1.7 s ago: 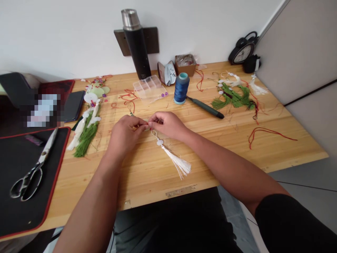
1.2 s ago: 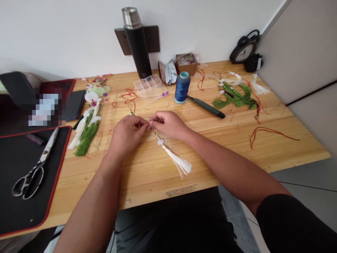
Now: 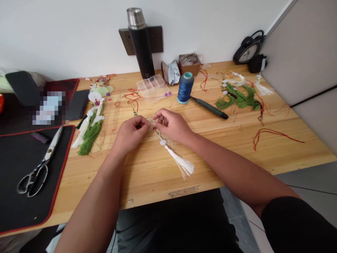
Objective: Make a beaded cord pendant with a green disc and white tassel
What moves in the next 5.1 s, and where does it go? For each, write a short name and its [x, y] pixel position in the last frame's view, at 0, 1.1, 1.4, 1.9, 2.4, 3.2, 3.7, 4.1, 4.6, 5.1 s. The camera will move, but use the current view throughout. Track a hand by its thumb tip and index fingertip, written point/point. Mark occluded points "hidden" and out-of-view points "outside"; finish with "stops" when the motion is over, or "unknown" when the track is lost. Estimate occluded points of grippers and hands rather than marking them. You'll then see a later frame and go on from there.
left hand: [151, 125]/[149, 128] [152, 125]/[150, 128] [152, 125]/[151, 128] [152, 125]/[152, 128] [152, 125]/[152, 128] [152, 125]/[151, 131] [149, 126]/[150, 131] [146, 128]/[147, 133] [145, 133]/[144, 138] [143, 134]/[142, 139]
right hand: [154, 125]/[155, 121] [153, 125]/[154, 125] [154, 126]/[153, 125] [155, 126]/[155, 126] [154, 127]/[154, 126] [153, 125]/[154, 126] [154, 123]/[154, 128] [157, 121]/[157, 126] [162, 123]/[163, 126] [164, 123]/[166, 126]

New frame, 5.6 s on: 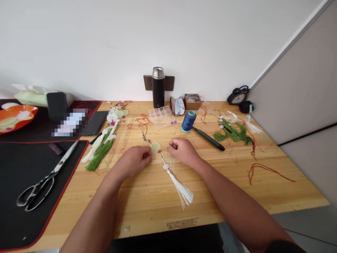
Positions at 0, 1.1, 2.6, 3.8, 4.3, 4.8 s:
large metal scissors: [53, 174] [53, 174] [53, 174] [53, 174] [61, 181] [152, 201]
left hand: [150, 157]/[147, 161] [149, 158]/[147, 160] [150, 153]/[148, 156] [83, 152]/[70, 149] [75, 173]/[60, 178] [116, 170]/[108, 163]
right hand: [169, 148]/[170, 151] [168, 147]/[170, 150] [167, 147]/[168, 150] [168, 141]/[167, 143] stops

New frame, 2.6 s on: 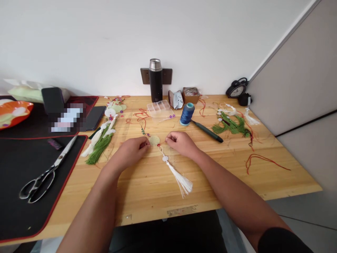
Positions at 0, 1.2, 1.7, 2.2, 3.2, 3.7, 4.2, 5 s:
large metal scissors: [53, 168] [53, 168] [59, 170] [116, 159] [163, 128] [174, 127] [205, 144] [202, 158]
left hand: [150, 146]/[148, 150] [82, 145]/[70, 143] [76, 166]/[61, 172] [115, 157]/[107, 152] [155, 126]/[153, 117] [168, 124]/[165, 118] [162, 146]/[161, 144] [156, 146]/[155, 148]
right hand: [167, 140]/[167, 143] [167, 134]/[166, 137] [168, 131]/[169, 137] [168, 132]/[167, 137] [165, 137]/[157, 136] [173, 136]/[165, 131] [214, 152]/[189, 150] [210, 165]/[189, 163]

